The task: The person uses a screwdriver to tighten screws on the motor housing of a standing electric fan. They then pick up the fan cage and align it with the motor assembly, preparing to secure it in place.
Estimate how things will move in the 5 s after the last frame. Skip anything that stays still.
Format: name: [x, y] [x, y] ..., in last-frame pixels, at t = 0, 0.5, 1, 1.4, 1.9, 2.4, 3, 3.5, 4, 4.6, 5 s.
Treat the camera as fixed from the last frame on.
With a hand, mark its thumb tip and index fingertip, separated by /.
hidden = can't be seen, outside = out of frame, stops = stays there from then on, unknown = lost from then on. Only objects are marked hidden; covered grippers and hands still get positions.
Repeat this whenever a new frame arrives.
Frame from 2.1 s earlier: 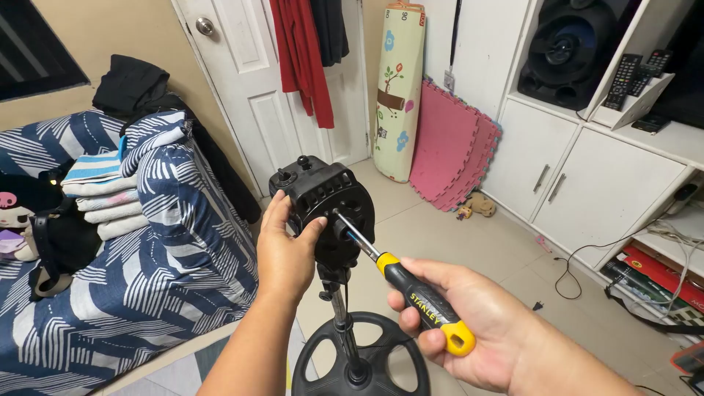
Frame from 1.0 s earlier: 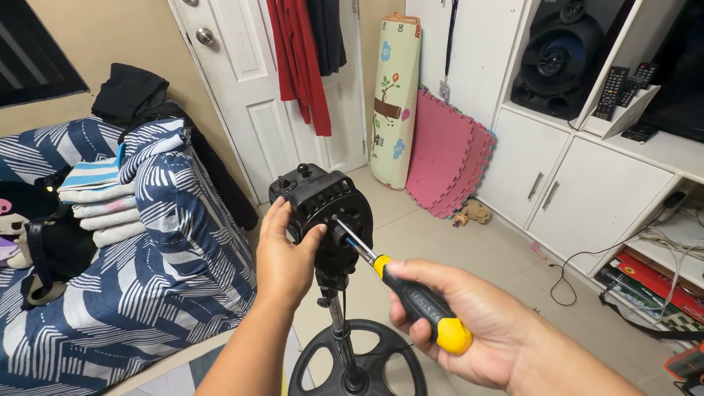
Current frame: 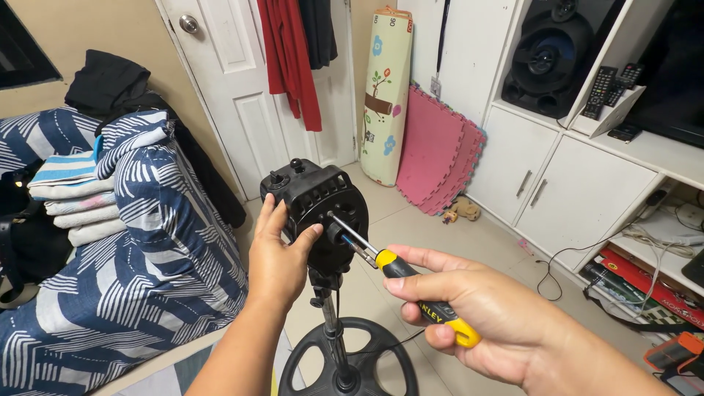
yellow and black screwdriver: [400, 273] [402, 269] [395, 255] [265, 349] outside outside outside outside outside [424, 384] [432, 363]
small silver screw: hidden hidden hidden hidden hidden hidden hidden hidden hidden [319, 310] [330, 292]
left hand: [319, 230]/[295, 196] [318, 232]/[284, 189] [269, 229]/[271, 222] [144, 360]/[163, 348] outside outside outside outside outside [310, 312]/[321, 303] [321, 291]/[333, 283]
right hand: [396, 285]/[391, 256] [398, 277]/[392, 254] [409, 254]/[389, 254] [276, 350]/[262, 347] outside outside outside outside outside outside/[426, 373] [445, 394]/[437, 343]

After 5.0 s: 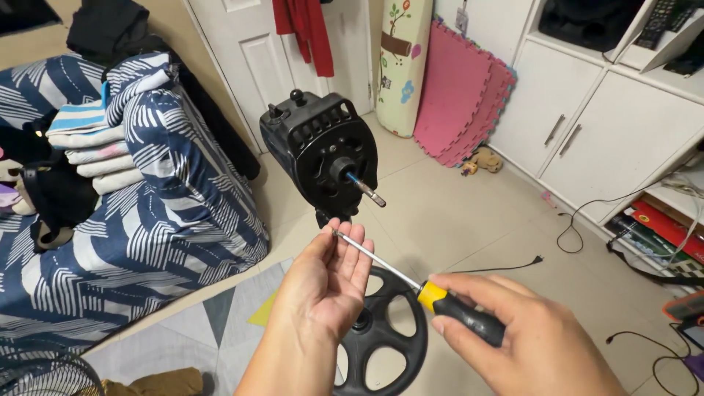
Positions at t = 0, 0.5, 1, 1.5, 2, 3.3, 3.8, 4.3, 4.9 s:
yellow and black screwdriver: [435, 298] [425, 290] [397, 266] [389, 264] [390, 260] [394, 260] stops
small silver screw: [334, 231] [338, 220] [335, 195] [329, 188] [328, 187] stops
left hand: [325, 230]/[337, 223] [331, 219]/[342, 212] [325, 192]/[334, 196] [320, 189]/[331, 191] [321, 188]/[332, 191] [326, 197]/[280, 158] stops
right hand: [446, 325]/[440, 280] [434, 315]/[437, 281] [397, 291]/[398, 263] [392, 284]/[395, 262] [394, 273]/[393, 257] [402, 244]/[385, 275] [406, 243]/[385, 258] [402, 238]/[384, 263] [409, 258]/[396, 271]

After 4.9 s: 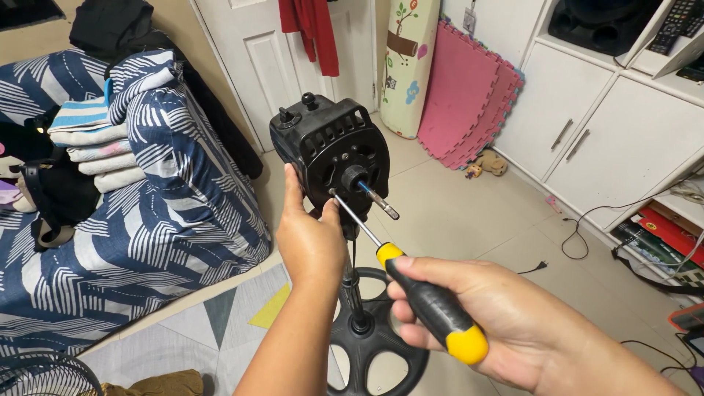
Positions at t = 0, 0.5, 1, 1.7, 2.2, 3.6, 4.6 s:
yellow and black screwdriver: [405, 275] [403, 276] [400, 278] [401, 274] [405, 273] [403, 265] [402, 261]
right hand: [421, 270]/[406, 282] [416, 263]/[392, 284] [411, 263]/[386, 281] [408, 270]/[401, 286] [417, 265]/[408, 279] [409, 253]/[381, 268] [403, 286]/[410, 264]

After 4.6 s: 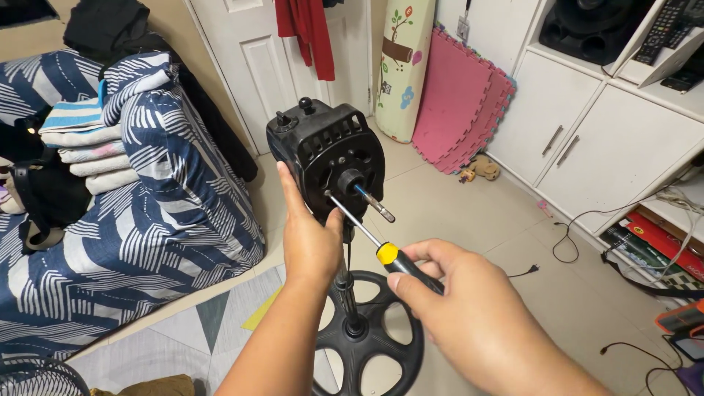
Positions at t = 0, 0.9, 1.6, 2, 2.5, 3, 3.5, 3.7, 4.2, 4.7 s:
yellow and black screwdriver: [397, 262] [395, 267] [392, 270] [391, 277] [395, 273] [295, 308] outside outside outside outside
left hand: [340, 211]/[272, 164] [330, 203]/[281, 164] [328, 208]/[280, 171] [329, 208]/[280, 169] [332, 211]/[282, 172] [257, 280]/[204, 251] outside outside outside outside
right hand: [398, 287]/[404, 266] [413, 254]/[380, 271] [396, 249]/[372, 281] [394, 246]/[362, 275] [395, 245]/[365, 273] [311, 297]/[290, 321] outside outside outside outside

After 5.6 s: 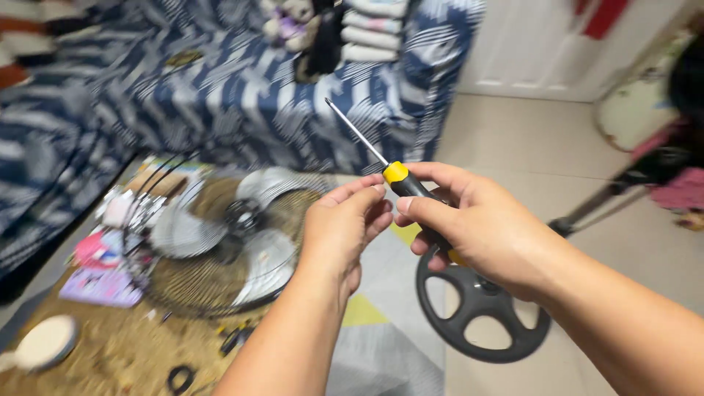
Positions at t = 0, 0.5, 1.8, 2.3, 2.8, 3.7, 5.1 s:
yellow and black screwdriver: [401, 181] outside outside outside outside outside outside
left hand: [376, 189]/[382, 181] outside outside outside outside outside outside/[645, 93]
right hand: [396, 201]/[389, 173] outside outside outside outside outside outside

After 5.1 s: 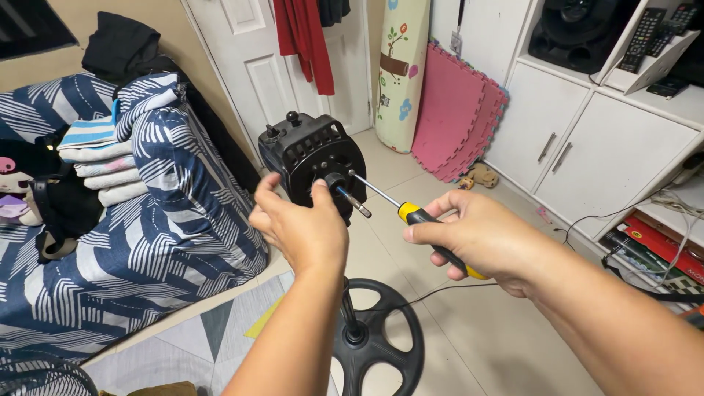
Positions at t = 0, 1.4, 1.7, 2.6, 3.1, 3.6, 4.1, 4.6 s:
left hand: [322, 185]/[272, 181] [324, 148]/[311, 144] [324, 149]/[312, 145] [323, 148]/[311, 143] [323, 148]/[311, 143] [323, 149]/[313, 146] stops
right hand: [409, 230]/[418, 226] [414, 222]/[428, 228] [411, 218]/[416, 233] [415, 235]/[427, 233] [409, 234]/[418, 241] [422, 229]/[437, 213] [433, 230]/[448, 237] [422, 210]/[406, 235]

